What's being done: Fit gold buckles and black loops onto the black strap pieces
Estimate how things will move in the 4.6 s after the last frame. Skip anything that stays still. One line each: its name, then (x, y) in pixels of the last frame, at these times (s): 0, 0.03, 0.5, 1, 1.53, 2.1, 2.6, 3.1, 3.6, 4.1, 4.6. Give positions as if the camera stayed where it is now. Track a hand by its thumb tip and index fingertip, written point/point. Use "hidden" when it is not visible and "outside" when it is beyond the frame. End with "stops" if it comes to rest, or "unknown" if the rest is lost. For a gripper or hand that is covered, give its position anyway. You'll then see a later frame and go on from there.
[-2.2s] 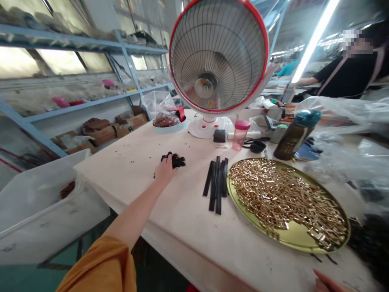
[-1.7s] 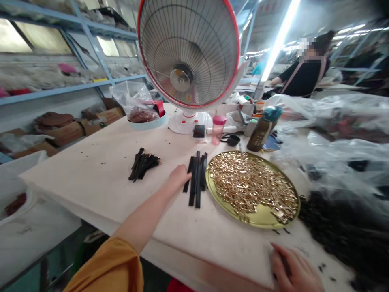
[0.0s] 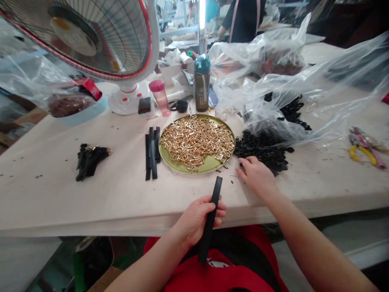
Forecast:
black strap piece: (210, 219) (210, 219) (208, 221) (213, 203) (211, 209) (211, 220) (216, 214) (218, 216) (208, 202) (197, 186) (196, 198)
small black loop: (241, 165) (238, 167) (236, 173) (230, 194) (218, 218) (209, 233) (213, 222) hidden hidden hidden hidden
gold buckle: hidden hidden hidden hidden hidden hidden hidden hidden hidden (211, 160) (194, 219)
left hand: (216, 208)/(221, 200) (215, 207)/(220, 199) (210, 211)/(215, 204) (209, 226)/(214, 232) (205, 237)/(210, 245) (206, 239)/(206, 248) (211, 231)/(216, 243) (218, 234)/(220, 241) (202, 211)/(204, 199) (184, 189)/(187, 196) (192, 223)/(191, 225)
right hand: (239, 169)/(239, 162) (237, 169)/(237, 164) (237, 175)/(236, 171) (233, 193)/(233, 194) (221, 222)/(219, 210) (213, 237)/(212, 229) (212, 228)/(215, 222) (220, 225)/(220, 228) (212, 197)/(209, 197) (213, 159)/(216, 162) (194, 227)/(198, 221)

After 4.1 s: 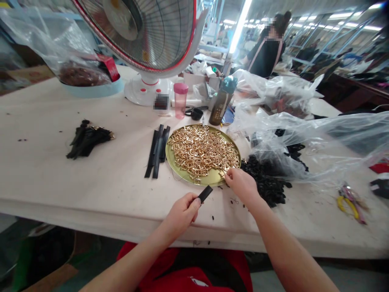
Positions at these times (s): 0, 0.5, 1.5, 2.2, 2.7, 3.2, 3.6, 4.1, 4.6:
black strap piece: (202, 198) (203, 232) (215, 267) (225, 264) (216, 261) (222, 271) (224, 277) (225, 274) (228, 265)
gold buckle: (224, 175) (214, 237) (225, 282) (225, 269) (219, 257) (220, 274) (223, 280) (223, 278) hidden
left hand: (200, 200)/(199, 208) (214, 242)/(209, 243) (226, 283)/(218, 282) (224, 273)/(225, 273) (210, 270)/(211, 269) (221, 281)/(216, 282) (220, 285)/(217, 287) (225, 285)/(220, 286) (226, 274)/(213, 276)
right hand: (227, 175)/(228, 179) (214, 247)/(217, 240) (228, 285)/(225, 270) (229, 270)/(226, 258) (225, 258)/(224, 253) (230, 270)/(224, 274) (231, 273)/(226, 278) (231, 269)/(225, 274) (226, 269)/(226, 272)

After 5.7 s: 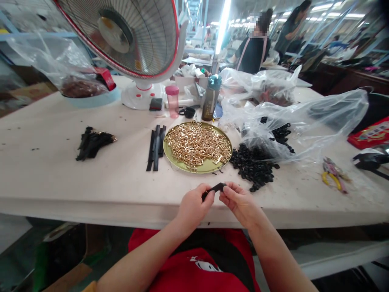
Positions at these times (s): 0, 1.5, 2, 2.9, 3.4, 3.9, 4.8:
black strap piece: (213, 191) hidden hidden (198, 257) (202, 267) (203, 261) (198, 265)

